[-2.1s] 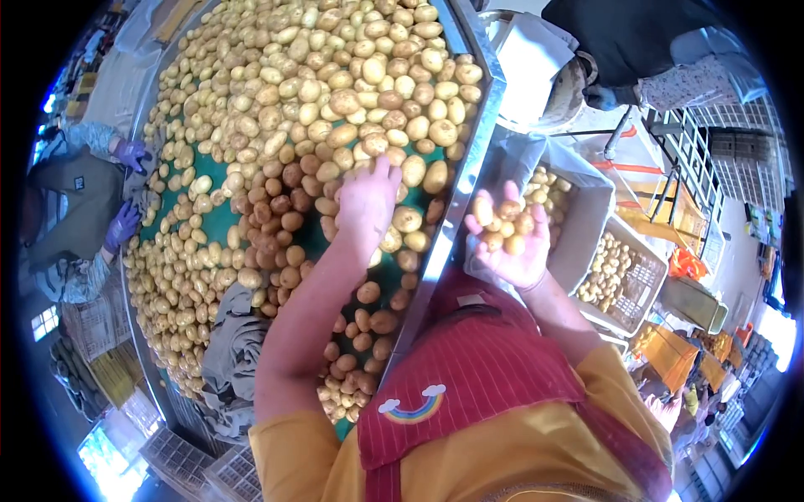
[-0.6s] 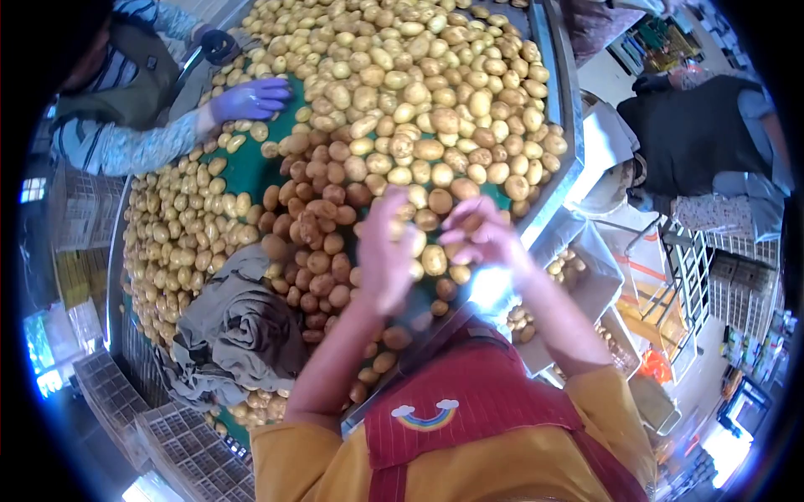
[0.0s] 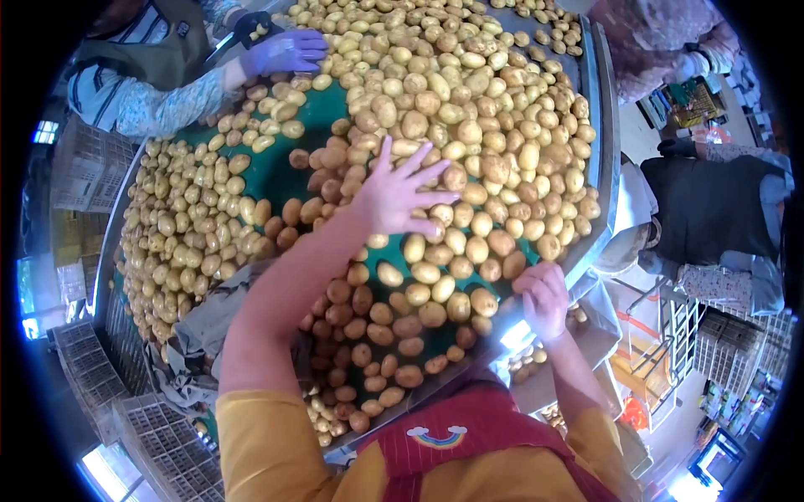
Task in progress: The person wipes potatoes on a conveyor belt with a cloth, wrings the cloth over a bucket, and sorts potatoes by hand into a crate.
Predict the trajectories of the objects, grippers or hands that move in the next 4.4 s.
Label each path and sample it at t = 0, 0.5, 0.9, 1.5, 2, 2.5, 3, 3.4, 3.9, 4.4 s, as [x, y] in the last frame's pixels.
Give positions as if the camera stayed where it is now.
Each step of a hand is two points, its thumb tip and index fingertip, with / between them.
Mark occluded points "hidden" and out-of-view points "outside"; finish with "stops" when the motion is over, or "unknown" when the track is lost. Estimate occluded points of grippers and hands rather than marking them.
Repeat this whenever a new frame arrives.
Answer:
handful of yellow potatoes: hidden hidden hidden [443, 194] [375, 303] [395, 300] [347, 246] [406, 286] [377, 307] [391, 316]
few small yellow potatoes: hidden hidden hidden hidden hidden [421, 113] [444, 170] [429, 186] [334, 151] [335, 133]
left hand: [434, 224]/[455, 189] [403, 90]/[412, 64] [425, 148]/[429, 113] [441, 198]/[441, 173] [363, 289]/[379, 279] [401, 298]/[408, 286] [371, 258]/[354, 228] [415, 286]/[400, 264] [381, 313]/[380, 292] [400, 326]/[396, 304]
right hand: [522, 292]/[523, 282] [534, 279]/[532, 270] [534, 280]/[535, 273] [538, 257]/[531, 241] [401, 85]/[403, 85] [428, 129]/[421, 124] [437, 149]/[421, 148] [411, 192]/[412, 188] [344, 165]/[338, 165] [342, 150]/[339, 147]

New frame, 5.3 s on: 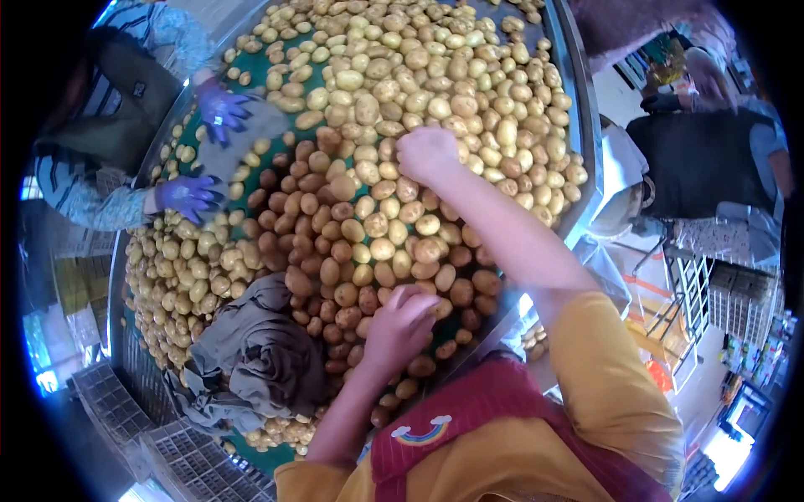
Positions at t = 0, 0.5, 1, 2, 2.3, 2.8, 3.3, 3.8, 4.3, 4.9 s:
large gray-brown cloth: [266, 351] [266, 351] [266, 351] [266, 351] [258, 357] [262, 346] [313, 346] [316, 355] [325, 357] [325, 357]
small gray rag: [203, 404] [203, 404] [203, 404] [203, 404] [203, 404] [203, 404] [203, 404] [203, 404] [207, 432] outside
handful of yellow potatoes: [431, 310] [432, 339] [527, 366] [374, 372] hidden hidden hidden hidden hidden hidden
few small yellow potatoes: [408, 170] [486, 202] [671, 312] [676, 368] hidden hidden hidden hidden hidden hidden
left hand: [430, 319]/[433, 301] [442, 345]/[444, 326] [539, 348]/[543, 334] [383, 381]/[376, 382] [331, 404]/[303, 377] [262, 375]/[249, 360] [347, 416]/[342, 395] [301, 384]/[283, 352] [206, 453]/[197, 456] outside
right hand: [408, 160]/[409, 154] [475, 214]/[470, 196] [683, 314]/[672, 303] [679, 377]/[674, 366] [603, 345]/[602, 343] [510, 368]/[506, 358] [352, 305]/[343, 300] [347, 279]/[347, 274] [448, 331]/[443, 321] [439, 337]/[436, 332]

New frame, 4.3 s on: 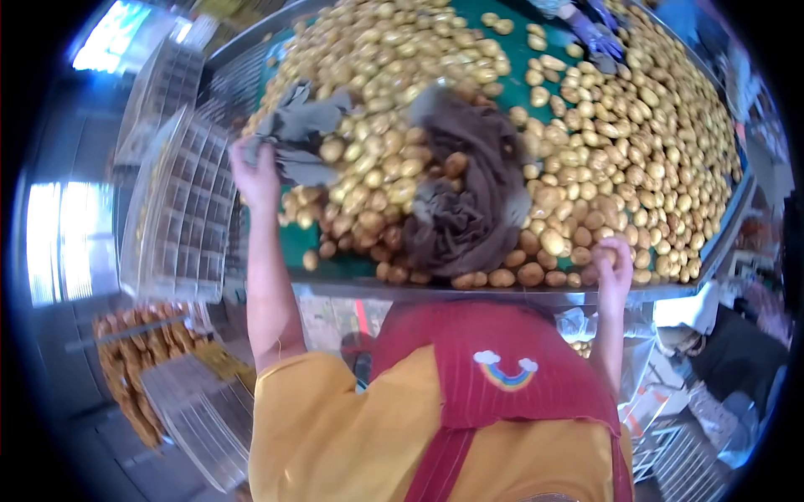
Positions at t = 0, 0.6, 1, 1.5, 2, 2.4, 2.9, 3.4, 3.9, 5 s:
large gray-brown cloth: [467, 188] [467, 188] [467, 188] [467, 188] [467, 188] [466, 197] [467, 186] [501, 194] [572, 206] [597, 82]
small gray rag: [295, 136] [271, 341] hidden hidden hidden hidden hidden hidden hidden hidden
small brownish potato: [605, 257] [581, 265] [593, 312] [601, 362] [564, 465] hidden hidden hidden hidden hidden
left hand: [266, 149]/[254, 142] [260, 349]/[257, 338] [332, 272]/[339, 265] [399, 245]/[406, 250] [428, 280]/[424, 287] [448, 212]/[465, 178] [431, 228]/[444, 208] [514, 212]/[517, 214] [577, 261]/[578, 266] [457, 21]/[445, 14]
right hand: [599, 253]/[603, 244] [571, 261]/[572, 256] [572, 266]/[573, 257] [617, 362]/[608, 356] [568, 475]/[569, 467] [585, 422]/[589, 419] [514, 221]/[526, 217] [538, 147]/[503, 140] [633, 210]/[604, 186] [711, 208]/[708, 182]

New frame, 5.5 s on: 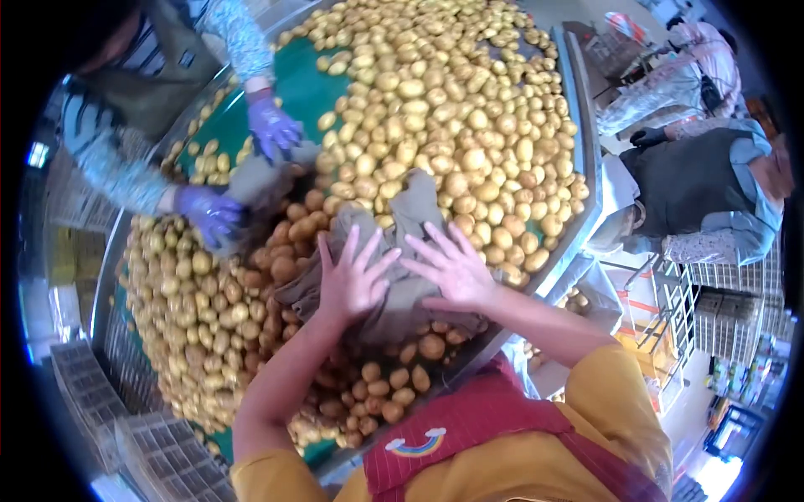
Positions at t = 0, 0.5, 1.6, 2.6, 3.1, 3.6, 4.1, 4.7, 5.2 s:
large gray-brown cloth: [387, 276] [382, 247] [452, 121] [411, 296] [413, 298] [368, 325] [410, 220] [426, 197] [235, 344]
left hand: [382, 282]/[393, 249] [373, 309]/[370, 268] [434, 150]/[452, 116] [382, 319]/[413, 306] [365, 347]/[374, 325] [404, 378]/[402, 359] [454, 249]/[447, 229] [442, 242]/[440, 220] [247, 414]/[216, 401]
right hand: [423, 305]/[401, 261] [412, 299]/[383, 256] [474, 160]/[464, 126] [447, 333]/[417, 317] [483, 273]/[469, 243] [529, 169]/[529, 161] [607, 382]/[615, 374] [537, 264]/[535, 250] [455, 244]/[456, 239]

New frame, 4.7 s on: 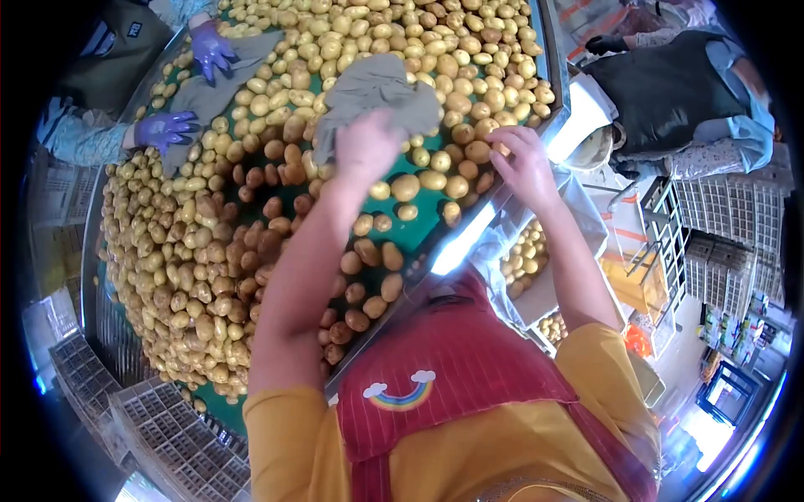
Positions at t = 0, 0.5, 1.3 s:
large gray-brown cloth: [374, 103] [198, 279] [207, 287]
left hand: [389, 139]/[387, 119] [211, 350]/[182, 342] [384, 218]/[387, 203]
right hand: [495, 154]/[492, 139] [407, 144]/[408, 139] [422, 203]/[427, 192]

